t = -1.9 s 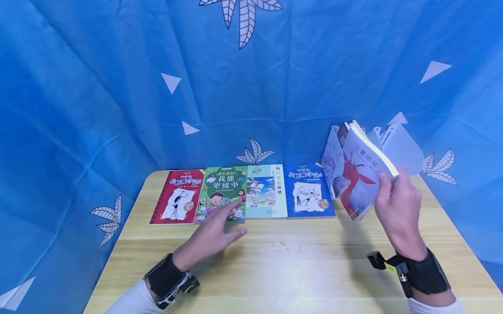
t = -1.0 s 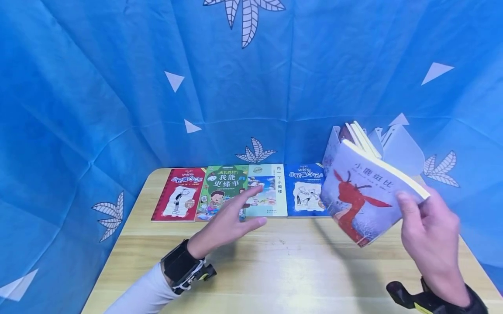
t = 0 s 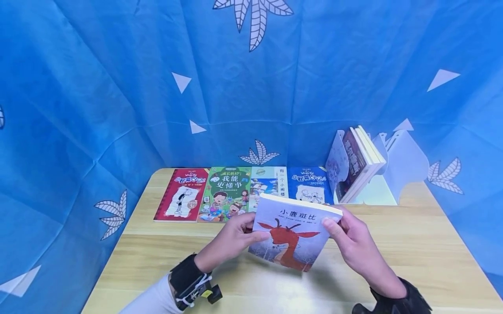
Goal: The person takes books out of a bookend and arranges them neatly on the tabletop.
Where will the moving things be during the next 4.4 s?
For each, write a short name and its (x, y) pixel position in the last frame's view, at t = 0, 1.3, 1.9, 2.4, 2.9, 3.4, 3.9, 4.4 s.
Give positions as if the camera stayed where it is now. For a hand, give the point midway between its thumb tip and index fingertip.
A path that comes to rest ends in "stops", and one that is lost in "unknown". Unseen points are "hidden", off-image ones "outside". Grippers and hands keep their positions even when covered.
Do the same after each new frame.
Bambi book with red deer cover: (290, 234) (182, 249) (155, 261) (158, 262) (158, 260) (160, 260) stops
left hand: (263, 232) (162, 236) (135, 251) (141, 251) (135, 259) (137, 258) stops
right hand: (315, 214) (315, 218) (332, 208) (374, 180) (369, 172) (356, 172) (360, 172) (354, 167)

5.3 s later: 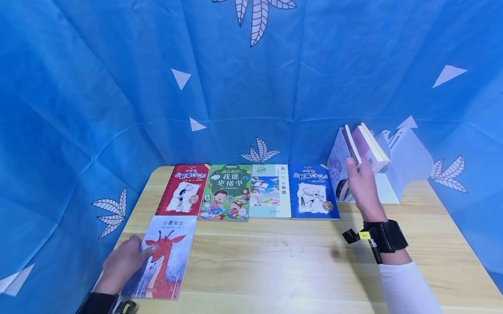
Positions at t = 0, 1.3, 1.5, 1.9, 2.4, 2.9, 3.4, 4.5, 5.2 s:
dark red Sherlock Holmes book: (349, 160) (379, 183) (382, 185) (332, 224) (301, 236) (276, 241) (242, 245) (213, 260) (213, 261)
left hand: (142, 250) (193, 208) (210, 205) (246, 210) (259, 226) (250, 231) (222, 232) (192, 245) (204, 258)
right hand: (349, 152) (398, 178) (399, 185) (354, 206) (319, 213) (299, 213) (313, 204) (388, 176) (377, 163)

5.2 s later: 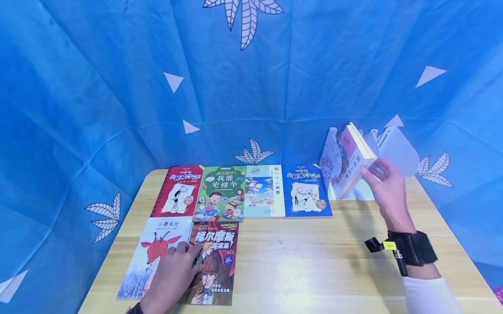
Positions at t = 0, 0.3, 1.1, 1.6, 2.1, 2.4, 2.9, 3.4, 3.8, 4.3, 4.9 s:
lime green and yellow book: (362, 156) (361, 157) (362, 168) (364, 176) (377, 180) (396, 188) (376, 202) (323, 229) (294, 250) (282, 254) (272, 264)
left hand: (199, 259) (210, 261) (212, 259) (212, 257) (219, 242) (220, 234) (227, 223) (250, 225) (266, 240) (259, 237) (252, 242)
right hand: (366, 161) (356, 159) (358, 166) (371, 171) (395, 177) (424, 179) (401, 188) (342, 212) (309, 226) (303, 222) (315, 212)

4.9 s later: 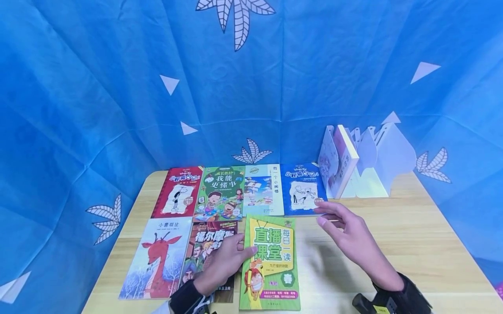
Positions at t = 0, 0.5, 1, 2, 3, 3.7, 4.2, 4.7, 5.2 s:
pink and white book: (343, 161) (343, 161) (343, 161) (343, 160) (347, 159) (365, 172) (375, 198) (358, 228) (342, 246)
left hand: (251, 241) (243, 249) (241, 242) (241, 243) (248, 235) (252, 230) (260, 226) (286, 226) (306, 238)
right hand: (312, 210) (314, 210) (325, 201) (338, 168) (346, 169) (375, 183) (392, 209) (373, 231) (361, 250)

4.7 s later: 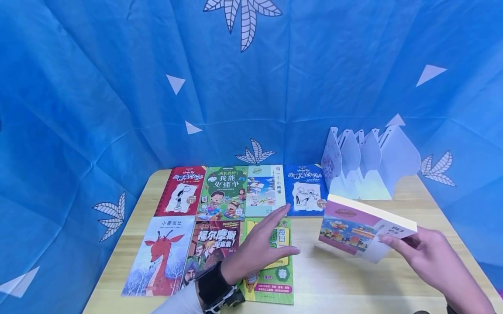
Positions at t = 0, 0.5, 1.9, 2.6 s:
pink and white book: (362, 229) (347, 247) (330, 259) hidden
left hand: (289, 227) (309, 238) (301, 234) unknown
right hand: (377, 234) (364, 252) (423, 226) unknown

